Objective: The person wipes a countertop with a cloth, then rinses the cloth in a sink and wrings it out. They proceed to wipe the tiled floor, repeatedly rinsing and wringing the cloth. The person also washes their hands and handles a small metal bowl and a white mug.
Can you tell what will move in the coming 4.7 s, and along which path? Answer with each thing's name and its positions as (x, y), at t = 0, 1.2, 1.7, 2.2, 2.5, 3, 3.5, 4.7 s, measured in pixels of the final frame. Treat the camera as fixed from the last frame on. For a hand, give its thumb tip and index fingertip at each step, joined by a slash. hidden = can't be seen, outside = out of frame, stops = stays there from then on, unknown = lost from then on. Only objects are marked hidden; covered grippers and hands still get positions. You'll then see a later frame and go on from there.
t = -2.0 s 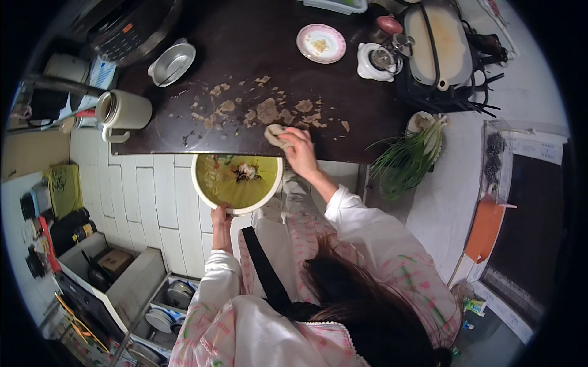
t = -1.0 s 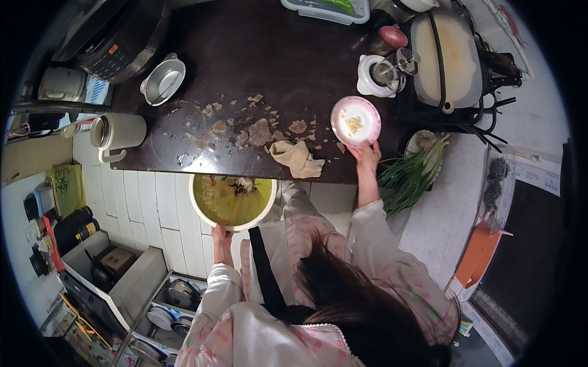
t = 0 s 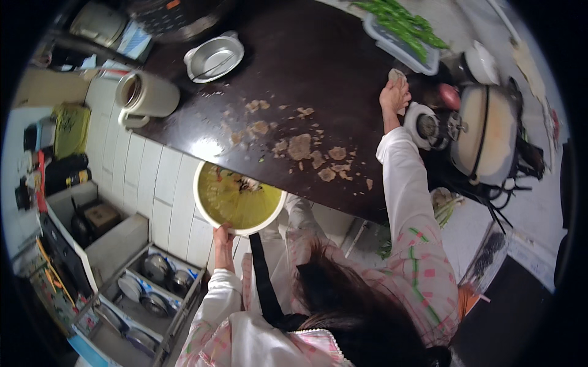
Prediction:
trash bin with yellow liner: (239, 195) (231, 193) (222, 191) (225, 202) (228, 206) (231, 199) (226, 192) (221, 192)
beige dishcloth: (398, 84) (241, 92) (226, 173) (326, 35) (281, 6) (269, 69) (242, 167) (327, 174)
left hand: (231, 224)/(227, 216) (220, 227)/(217, 220) (209, 223)/(207, 217) (218, 237)/(214, 229) (226, 241)/(223, 236) (224, 232)/(219, 226) (218, 224)/(216, 218) (213, 221)/(213, 215)
right hand: (390, 80)/(399, 77) (243, 105)/(236, 91) (243, 175)/(229, 173) (319, 37)/(323, 25) (278, 9)/(272, 3) (260, 78)/(248, 71) (240, 177)/(228, 176) (400, 185)/(401, 185)

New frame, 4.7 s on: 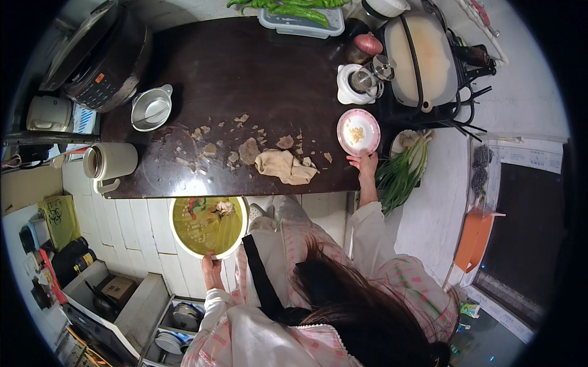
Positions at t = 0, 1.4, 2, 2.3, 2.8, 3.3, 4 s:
trash bin with yellow liner: (209, 223) (222, 215) (219, 214) (215, 216) (207, 219) (203, 222) (204, 224)
beige dishcloth: (285, 167) (285, 167) (285, 167) (285, 167) (285, 167) (261, 134) (156, 113)
small pink-rimmed plate: (358, 132) (305, 66) stops
small metal bowl: (152, 108) (155, 108) (197, 103) (273, 105) (331, 111) (323, 112) (323, 112)
left hand: (211, 252)/(209, 246) (232, 248)/(225, 245) (227, 248)/(222, 244) (223, 249)/(217, 245) (216, 251)/(211, 248) (217, 254)/(212, 250) (222, 253)/(216, 251)
right hand: (362, 148)/(364, 147) (176, 97)/(181, 96) (223, 100)/(228, 102) (298, 113)/(299, 116) (353, 127)/(352, 130) (266, 139)/(259, 124) (161, 113)/(153, 110)

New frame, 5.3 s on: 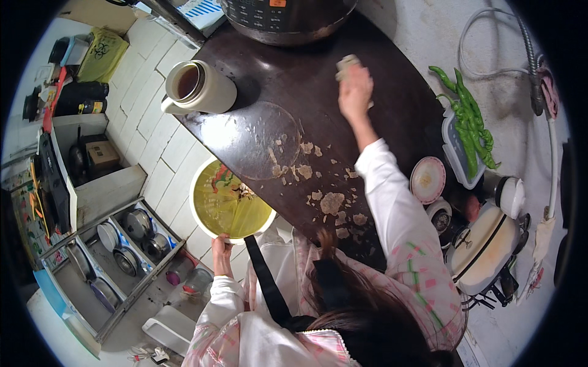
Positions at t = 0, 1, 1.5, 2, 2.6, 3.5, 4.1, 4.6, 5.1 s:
trash bin with yellow liner: (231, 200) (200, 181) (191, 174) (190, 172) (183, 164) (175, 151) (169, 146) (168, 141) (165, 146)
beige dishcloth: (350, 72) (242, 172) (242, 172) (242, 172) (242, 172) (262, 121) (165, 125) (200, 54) (174, 143)
white mug: (200, 88) (202, 86) (210, 90) (298, 107) (402, 152) stops
left hand: (227, 235)/(223, 227) (199, 210)/(197, 203) (190, 201)/(189, 193) (187, 199)/(185, 191) (184, 195)/(181, 187) (178, 184)/(175, 177) (177, 183)/(174, 175) (175, 179)/(172, 171) (173, 179)/(170, 170)
right hand: (345, 82)/(353, 65) (167, 112)/(177, 101) (196, 107)/(198, 115) (308, 133)/(299, 143) (411, 170)/(399, 176) (313, 135)/(311, 119) (189, 131)/(178, 121) (218, 60)/(218, 48) (185, 146)/(179, 142)

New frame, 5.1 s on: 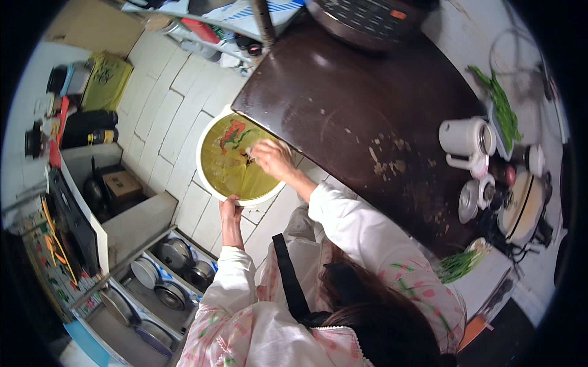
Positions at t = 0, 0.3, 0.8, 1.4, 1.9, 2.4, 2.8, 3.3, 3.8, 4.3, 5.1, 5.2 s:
trash bin with yellow liner: (243, 158) (271, 181) (357, 241) (386, 249) (399, 267) (399, 267) (399, 267) hidden hidden hidden hidden hidden
beige dishcloth: (260, 152) (297, 200) (356, 282) (338, 287) (328, 309) outside outside (226, 360) (240, 366) (250, 363) outside outside
left hand: (237, 197)/(230, 189) (245, 208)/(242, 200) (305, 220)/(304, 211) (365, 223)/(363, 220) (355, 251)/(348, 246) (371, 315)/(369, 316) (327, 365)/(330, 363) outside (239, 363)/(240, 359) (245, 362)/(246, 360) outside/(255, 366) (251, 366)/(252, 365)
right hand: (261, 157)/(254, 154) (299, 194)/(296, 192) (356, 279)/(354, 275) (335, 289)/(336, 285) (321, 308)/(325, 306) outside (269, 361)/outside (223, 355)/(220, 356) outside outside (240, 359)/(241, 361) (238, 362)/(240, 364)

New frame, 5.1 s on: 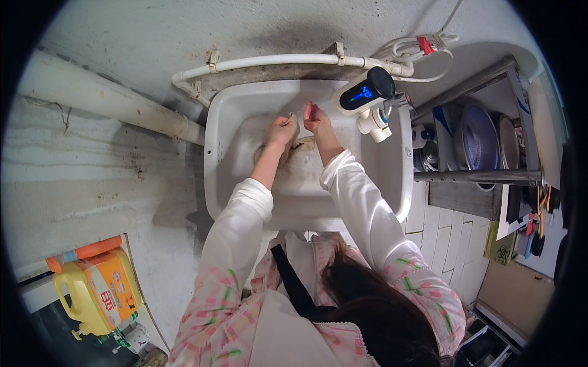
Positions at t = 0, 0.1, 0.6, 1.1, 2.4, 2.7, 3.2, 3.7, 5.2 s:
beige dishcloth: (289, 133) (301, 129) (324, 133) (309, 123) (317, 132) (320, 133) (308, 137) (307, 153) (305, 157)
left hand: (293, 121)/(291, 122) (300, 122)/(299, 124) (315, 106)/(323, 107) (298, 118)/(314, 120) (307, 119)/(320, 121) (307, 114)/(319, 117) (309, 124)/(302, 123) (318, 155)/(317, 145) (294, 151)/(294, 156)
right hand: (316, 105)/(311, 102) (318, 102)/(315, 100) (340, 124)/(326, 132) (291, 132)/(294, 132) (318, 123)/(320, 121) (387, 140)/(377, 133) (430, 115)/(406, 119) (314, 149)/(300, 145) (325, 153)/(316, 162)

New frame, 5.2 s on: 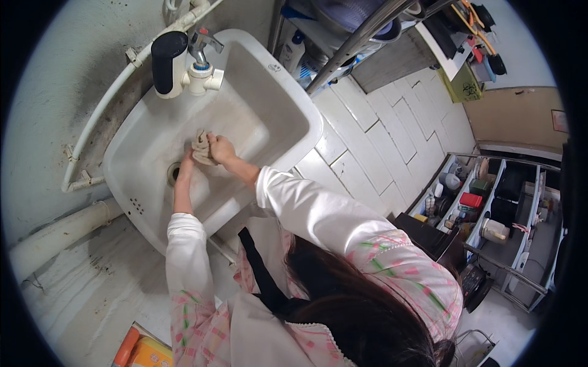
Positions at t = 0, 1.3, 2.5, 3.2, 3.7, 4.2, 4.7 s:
trash bin with yellow liner: hidden (296, 294) (296, 294) (296, 294) (296, 294) (295, 295) (330, 267)
gray floor rag: hidden hidden (214, 111) (261, 231) (213, 223) (260, 229) (272, 259)
left hand: (192, 151)/(199, 154) (293, 272)/(287, 274) (312, 276)/(310, 281) (315, 272)/(313, 274) (320, 296)/(320, 287) (310, 297)/(308, 294) (354, 256)/(352, 257)
right hand: (211, 133)/(213, 145) (350, 100)/(356, 97) (221, 108)/(212, 103) (260, 221)/(259, 226) (217, 222)/(210, 222) (253, 219)/(256, 226) (274, 249)/(273, 255)

